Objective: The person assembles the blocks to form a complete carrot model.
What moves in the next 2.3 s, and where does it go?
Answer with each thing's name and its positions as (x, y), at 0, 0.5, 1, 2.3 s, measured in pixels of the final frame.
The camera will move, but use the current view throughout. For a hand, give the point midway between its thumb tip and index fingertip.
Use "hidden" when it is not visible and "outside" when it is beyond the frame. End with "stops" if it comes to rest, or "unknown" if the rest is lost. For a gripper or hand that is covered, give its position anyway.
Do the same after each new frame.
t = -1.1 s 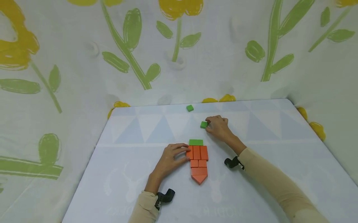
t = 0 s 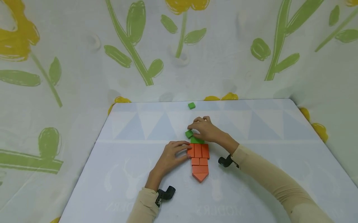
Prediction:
small green cube block: (191, 106) (191, 106) (191, 106) (208, 129)
right hand: (189, 133) (192, 130) (195, 109) (206, 128)

